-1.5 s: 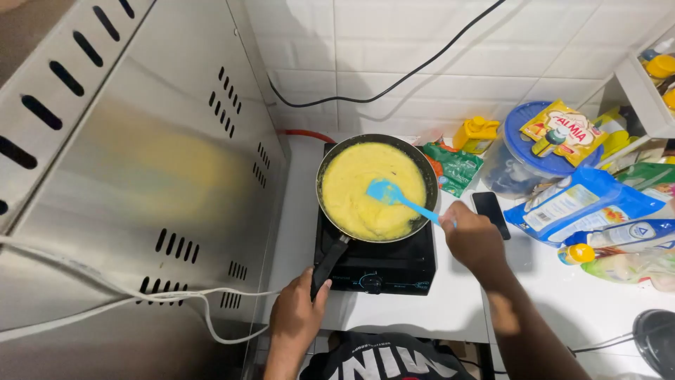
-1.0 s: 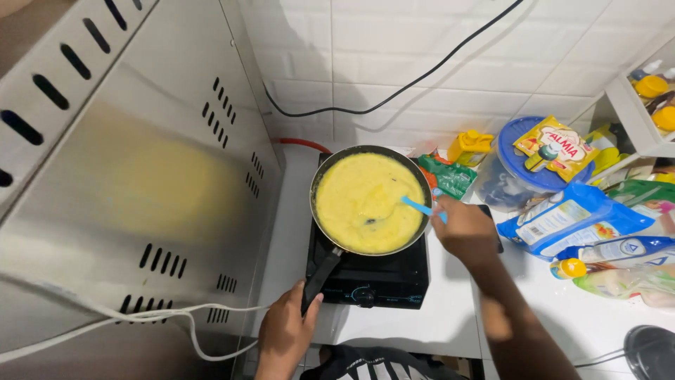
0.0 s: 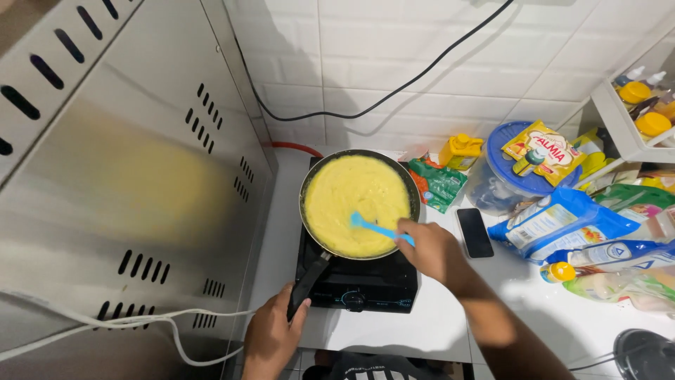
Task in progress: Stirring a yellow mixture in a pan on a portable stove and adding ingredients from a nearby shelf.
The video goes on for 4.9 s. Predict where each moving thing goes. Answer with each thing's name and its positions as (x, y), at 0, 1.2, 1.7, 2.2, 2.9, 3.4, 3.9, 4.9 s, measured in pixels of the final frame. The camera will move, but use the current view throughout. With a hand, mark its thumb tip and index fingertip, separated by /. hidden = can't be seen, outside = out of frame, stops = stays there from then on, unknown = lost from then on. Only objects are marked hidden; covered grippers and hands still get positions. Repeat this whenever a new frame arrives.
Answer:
blue silicone spatula: (379, 229) (368, 225) (396, 226) (377, 214) (306, 172) (387, 145) (437, 203) (389, 200)
right hand: (398, 241)/(401, 239) (388, 233)/(393, 230) (426, 234)/(427, 229) (418, 206)/(415, 214) (306, 149)/(307, 136) (410, 124)/(424, 127) (470, 192)/(479, 208) (412, 218)/(415, 217)

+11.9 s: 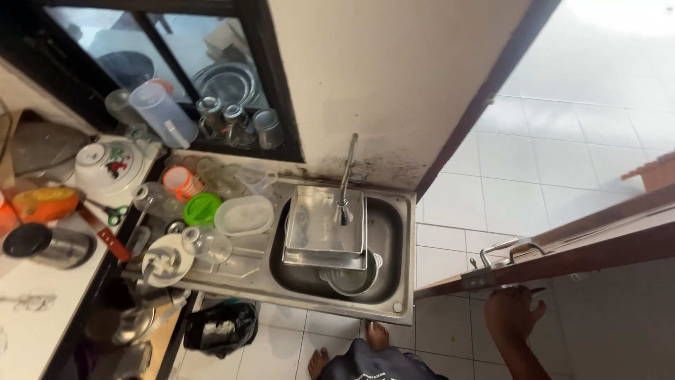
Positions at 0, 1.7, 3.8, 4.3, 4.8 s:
dark brown wooden door: (564, 253) (546, 369) hidden hidden hidden
right hand: (498, 296)/(502, 297) outside unknown

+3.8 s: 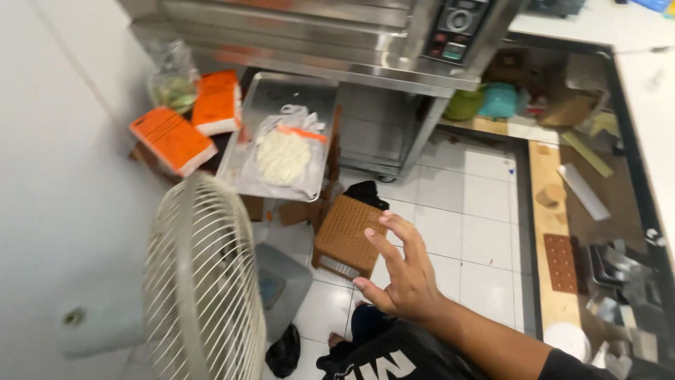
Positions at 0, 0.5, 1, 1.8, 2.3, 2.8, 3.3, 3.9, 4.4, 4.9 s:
right hand: (356, 280)/(368, 233) (499, 236)/(517, 201) outside outside outside outside outside outside outside outside

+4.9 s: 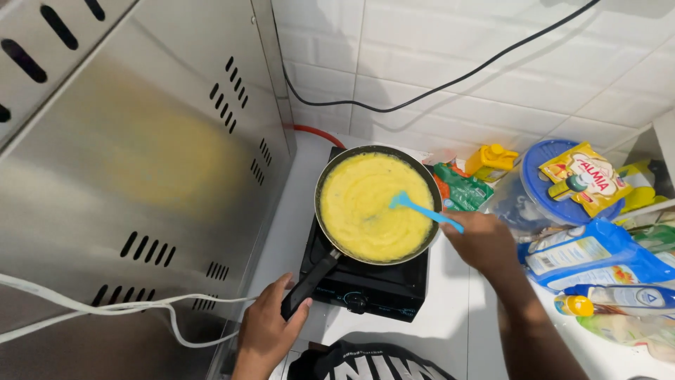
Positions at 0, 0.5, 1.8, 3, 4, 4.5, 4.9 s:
blue silicone spatula: (424, 211) (431, 211) (394, 236) (321, 190) (449, 191) (426, 242) (393, 244)
right hand: (442, 227)/(441, 217) (464, 239)/(463, 226) (416, 242)/(415, 233) (335, 151)/(334, 164) (485, 177)/(499, 185) (441, 246)/(461, 254) (414, 264)/(424, 268)

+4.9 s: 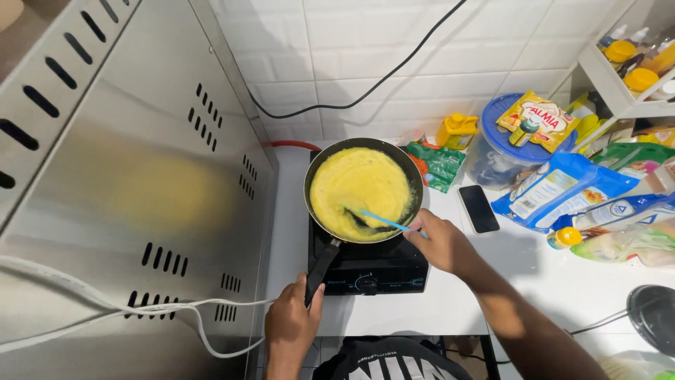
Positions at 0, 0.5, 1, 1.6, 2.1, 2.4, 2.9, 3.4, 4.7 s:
blue silicone spatula: (386, 222) (383, 221) (400, 212) (373, 202) (390, 218) (372, 206) (394, 219) (412, 201) (343, 139)
left hand: (322, 289)/(305, 274) (322, 290)/(306, 275) (319, 298)/(302, 279) (313, 307)/(298, 288) (308, 314)/(298, 297) (300, 325)/(299, 318) (295, 336)/(272, 298) (318, 306)/(289, 275) (320, 298)/(305, 281)
right hand: (408, 232)/(418, 234) (407, 227)/(406, 223) (423, 221)/(425, 217) (391, 206)/(391, 206) (416, 218)/(416, 214) (394, 212)/(393, 208) (419, 220)/(415, 215) (434, 209)/(429, 204) (358, 102)/(357, 111)

